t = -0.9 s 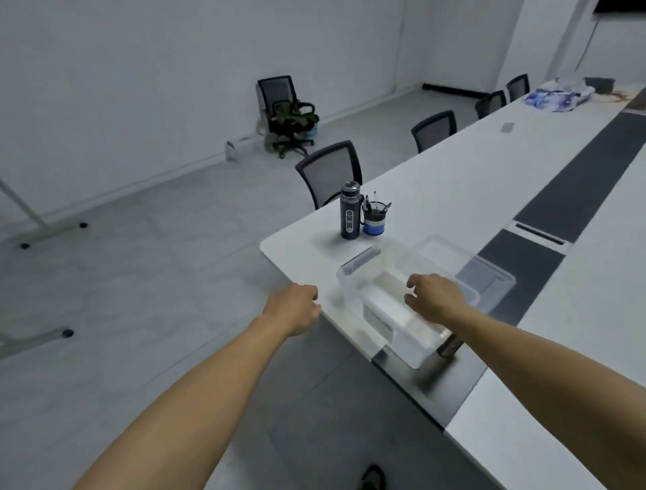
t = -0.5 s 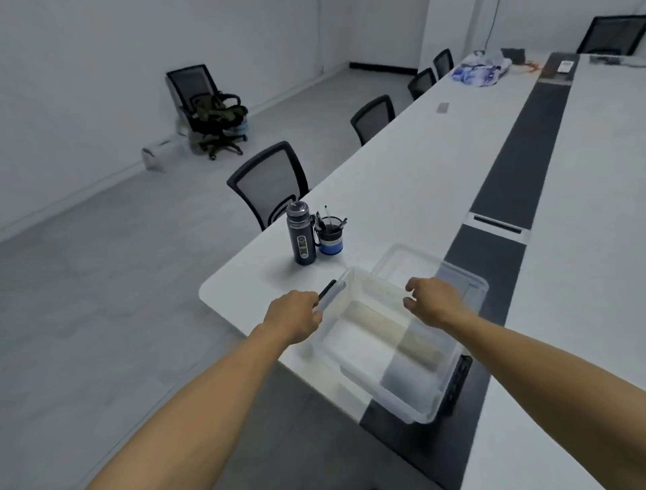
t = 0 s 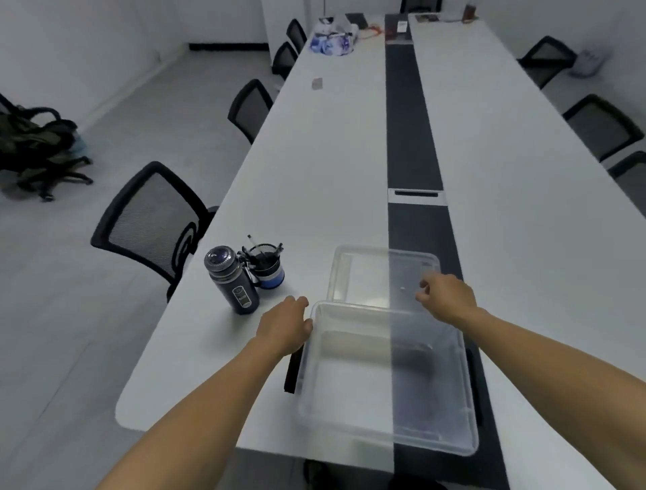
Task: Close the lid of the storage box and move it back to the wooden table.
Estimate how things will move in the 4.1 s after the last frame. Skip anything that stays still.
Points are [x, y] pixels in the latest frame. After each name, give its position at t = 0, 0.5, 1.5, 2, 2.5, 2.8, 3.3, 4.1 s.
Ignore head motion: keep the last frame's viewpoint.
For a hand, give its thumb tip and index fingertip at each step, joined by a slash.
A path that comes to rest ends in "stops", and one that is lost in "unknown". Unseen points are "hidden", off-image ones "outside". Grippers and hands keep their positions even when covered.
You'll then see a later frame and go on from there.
clear plastic box lid: [384, 278] [388, 287] [383, 269] [390, 301] [391, 361] [388, 366] stops
left hand: [310, 316]/[305, 304] [321, 317]/[320, 296] [325, 316]/[319, 300] [304, 299]/[308, 310] [315, 366]/[304, 364] [310, 371]/[296, 373] [310, 361]/[289, 351] [309, 349]/[298, 349]
right hand: [420, 291]/[423, 289] [441, 300]/[449, 302] [442, 261]/[441, 271] [458, 307]/[456, 323] [471, 382]/[475, 390] [463, 388]/[469, 400] [453, 389]/[463, 393] [457, 372]/[473, 382]

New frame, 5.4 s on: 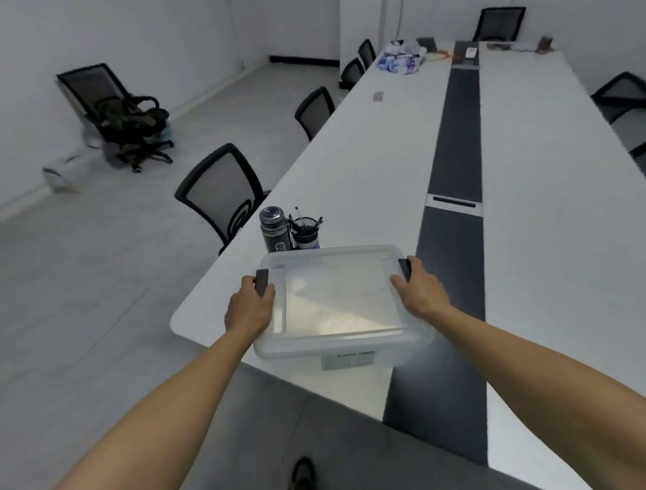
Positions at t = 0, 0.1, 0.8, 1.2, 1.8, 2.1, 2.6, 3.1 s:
clear plastic storage box with black latches: [341, 323] [328, 331] outside hidden hidden hidden hidden hidden
clear plastic box lid: [337, 297] [321, 303] outside hidden hidden hidden hidden hidden
left hand: [270, 283]/[257, 283] [250, 298]/[236, 298] outside unknown
right hand: [393, 273]/[409, 258] [379, 271]/[391, 253] outside unknown

